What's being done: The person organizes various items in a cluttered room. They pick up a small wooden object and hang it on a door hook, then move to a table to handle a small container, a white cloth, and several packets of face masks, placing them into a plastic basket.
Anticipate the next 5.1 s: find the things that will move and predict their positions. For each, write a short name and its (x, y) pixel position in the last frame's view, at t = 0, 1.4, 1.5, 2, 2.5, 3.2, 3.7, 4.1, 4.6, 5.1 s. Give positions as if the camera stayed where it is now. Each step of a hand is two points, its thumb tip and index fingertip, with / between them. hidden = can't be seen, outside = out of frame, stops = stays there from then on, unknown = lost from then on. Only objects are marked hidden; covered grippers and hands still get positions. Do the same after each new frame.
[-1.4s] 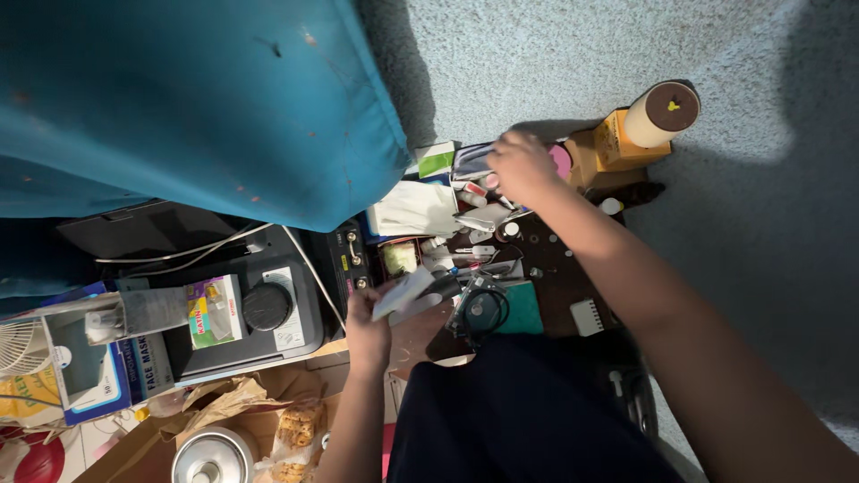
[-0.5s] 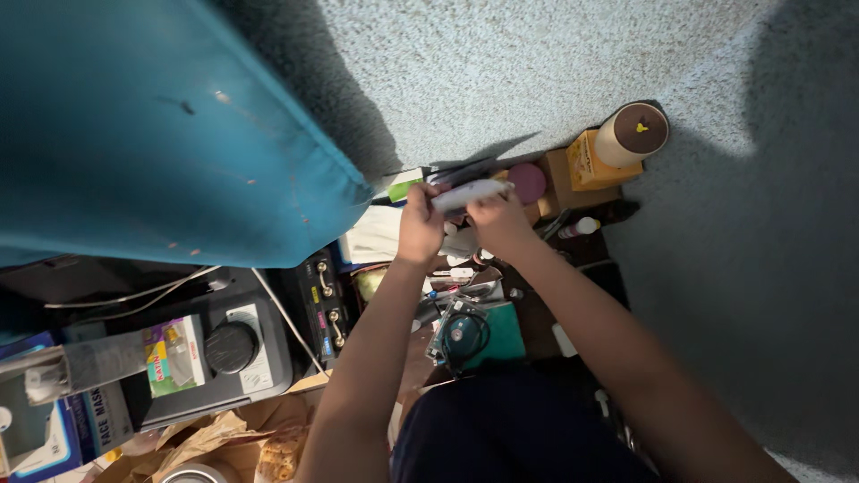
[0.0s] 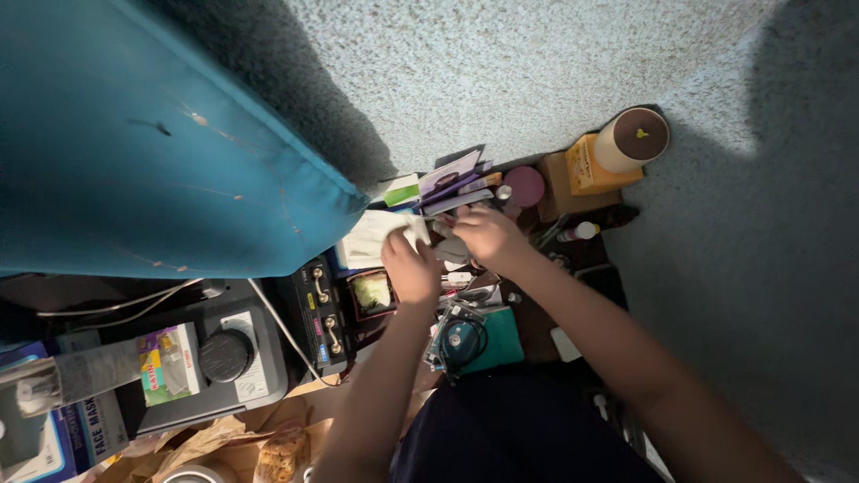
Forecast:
white paper towel: (452, 247) (452, 247) (452, 247) hidden hidden (459, 253) (412, 268) (424, 318) (421, 296) (421, 296)
red matchbox: hidden (539, 317) (539, 316) (548, 303) (558, 290) stops
left hand: (424, 240)/(408, 224) (439, 340)/(439, 328) (440, 342)/(440, 330) (421, 354)/(422, 341) (407, 361)/(408, 349) (442, 282)/(442, 258) (405, 280)/(397, 283) (412, 325)/(401, 318) (407, 338)/(390, 324) (408, 343)/(394, 330)
right hand: (466, 236)/(460, 231) (545, 309)/(555, 305) (545, 305)/(553, 301) (447, 229)/(449, 224) (454, 229)/(457, 223) (530, 297)/(540, 293) (530, 299)/(537, 290) (489, 274)/(497, 279) (453, 238)/(449, 217) (435, 231)/(444, 233)

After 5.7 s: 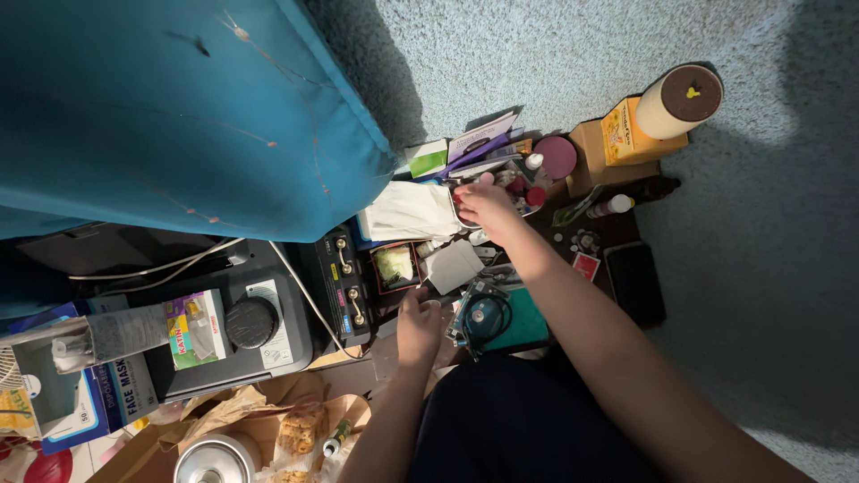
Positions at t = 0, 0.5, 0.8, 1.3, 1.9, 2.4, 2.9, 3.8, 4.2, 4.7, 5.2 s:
plastic basket of cosmetics: (501, 188) (501, 188) (501, 188) (499, 191) (510, 204) (507, 240) (434, 348) (424, 377) (424, 364) (429, 349) (420, 384)
small brown bottle with white cap: (509, 234) (509, 234) (509, 234) (515, 240) (545, 246) stops
lavender printed sachet: (482, 138) (482, 138) (482, 138) (482, 138) (495, 132) (495, 167) (376, 290) (405, 362) (405, 351) (410, 338) (389, 357)
left hand: (436, 303)/(423, 290) (453, 272)/(449, 260) (474, 226)/(474, 225) (470, 223)/(474, 217) (476, 242)/(480, 235) (472, 273)/(479, 265) (412, 356)/(419, 348) (409, 400)/(415, 393) (409, 381)/(418, 377) (421, 368)/(429, 364) (397, 397)/(405, 385)
right hand: (464, 193)/(457, 192) (533, 221)/(524, 217) (548, 272)/(541, 268) (508, 246)/(515, 233) (538, 252)/(548, 236) (535, 257)/(554, 234) (496, 355)/(495, 341) (477, 329)/(465, 309) (458, 298)/(449, 285) (503, 288)/(514, 261) (467, 274)/(468, 256)

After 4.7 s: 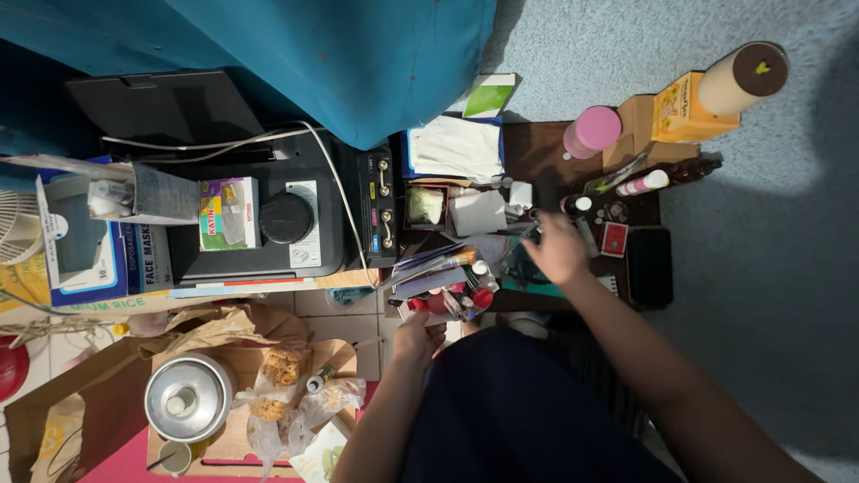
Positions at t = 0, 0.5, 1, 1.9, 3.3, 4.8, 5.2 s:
white paper towel: (478, 212) (479, 212) (522, 280) (435, 316) (386, 322) (410, 366) (417, 318)
left hand: (425, 313)/(433, 313) (409, 324)/(416, 318) (544, 323)/(517, 269) (384, 296)/(403, 278) (333, 296)/(374, 266) (406, 292)/(405, 269) (448, 300)/(409, 268)
right hand: (525, 245)/(541, 220) (493, 224)/(498, 207) (550, 245)/(526, 230) (503, 295)/(493, 240) (502, 316)/(507, 232) (521, 273)/(485, 272) (517, 271)/(524, 251)

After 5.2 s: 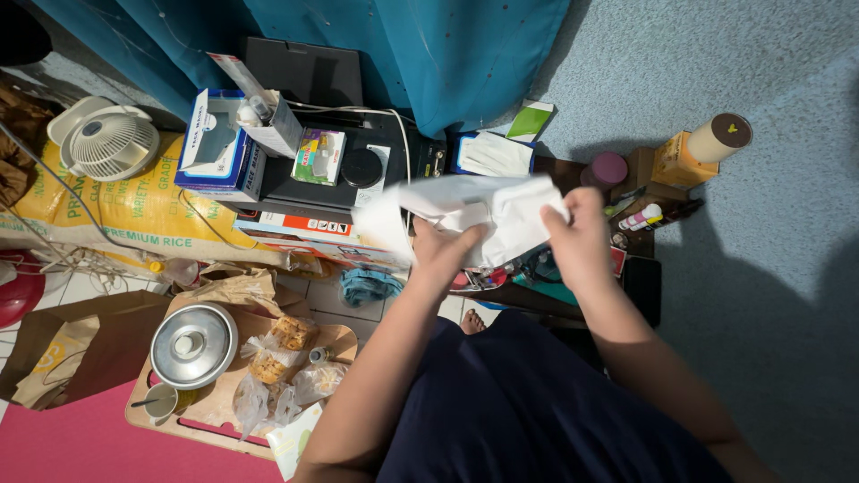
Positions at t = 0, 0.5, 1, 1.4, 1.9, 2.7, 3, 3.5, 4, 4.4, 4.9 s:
white paper towel: (466, 219) (483, 210) (489, 233) (506, 227) (514, 184) (459, 207) (453, 213) (461, 212) (485, 203) (480, 202) (466, 209)
left hand: (484, 229)/(453, 213) (500, 257)/(440, 224) (435, 229)/(448, 231) (423, 219)/(424, 221) (375, 237)/(406, 194) (400, 209)/(430, 201) (390, 196)/(412, 190) (371, 203)/(426, 187) (434, 241)/(445, 210) (442, 244)/(452, 219) (436, 231)/(436, 211)
right hand: (541, 207)/(547, 202) (537, 201)/(517, 206) (546, 206)/(513, 209) (576, 199)/(544, 195) (577, 194)/(541, 188) (549, 207)/(537, 197) (508, 219)/(569, 160) (528, 217)/(521, 194) (552, 204)/(546, 187) (561, 203)/(543, 192) (561, 209)/(506, 192)

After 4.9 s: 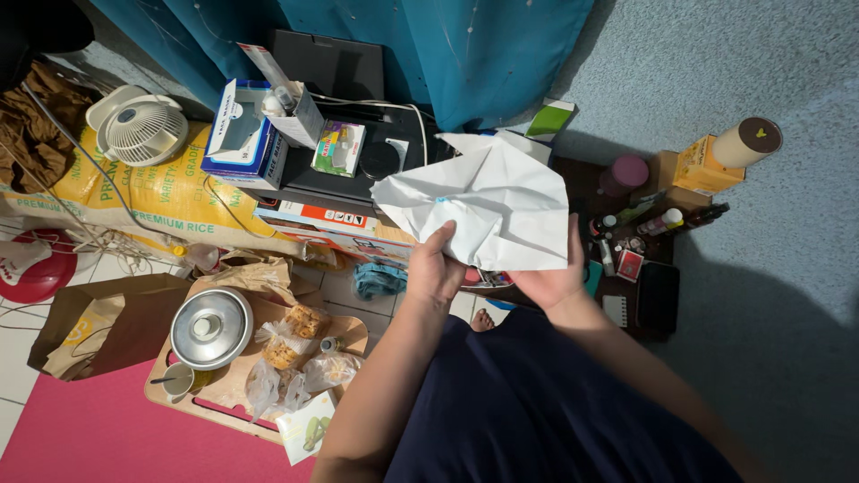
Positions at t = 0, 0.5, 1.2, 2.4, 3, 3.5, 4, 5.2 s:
white paper towel: (481, 204) (500, 203) (484, 189) (449, 249) (442, 205) (431, 234) (422, 293) (398, 292)
left hand: (450, 225)/(451, 206) (450, 239)/(445, 217) (428, 217)/(466, 208) (417, 216)/(430, 213) (442, 226)/(443, 212) (428, 257)/(435, 242) (380, 292)/(409, 281) (394, 305)/(403, 286)
right hand: (577, 208)/(521, 189) (545, 203)/(512, 189) (518, 225)/(510, 204) (489, 294)/(466, 277) (476, 277)/(453, 258) (438, 278)/(442, 245) (419, 310)/(426, 291) (409, 315)/(409, 292)

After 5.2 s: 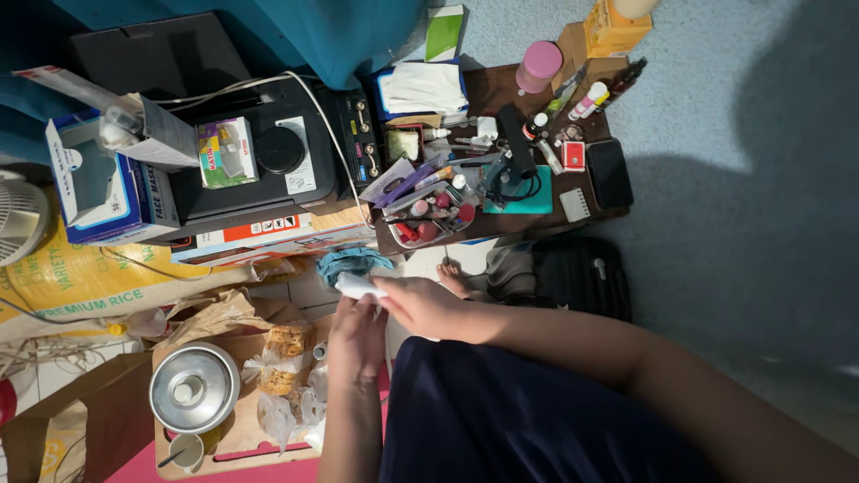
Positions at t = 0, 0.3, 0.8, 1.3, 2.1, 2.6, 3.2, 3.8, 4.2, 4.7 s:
white paper towel: (361, 284) (386, 287) (381, 270) (368, 239) (293, 296) (296, 324) (309, 323) (357, 287) (391, 270) (372, 295)
stack of white tissues: (423, 87) (423, 87) (421, 75) (433, 51) (330, 258) (330, 296) (338, 309) (384, 292) (419, 286) (409, 284)
lavender printed sachet: (388, 182) (388, 182) (388, 182) (388, 182) (393, 182) (404, 196) (389, 177) stops
left hand: (362, 299)/(364, 275) (382, 290)/(382, 275) (377, 274)/(372, 263) (362, 250)/(354, 236) (280, 299)/(282, 284) (292, 330)/(293, 315) (301, 330)/(309, 312) (360, 293)/(354, 279) (403, 281)/(396, 270) (376, 297)/(364, 285)
right hand: (382, 303)/(373, 279) (399, 272)/(402, 265) (452, 119)/(442, 92) (435, 82)/(438, 69) (413, 185)/(408, 179) (429, 189)/(428, 171) (479, 193)/(486, 189) (437, 238)/(434, 232) (412, 275)/(416, 269) (483, 203)/(480, 200)

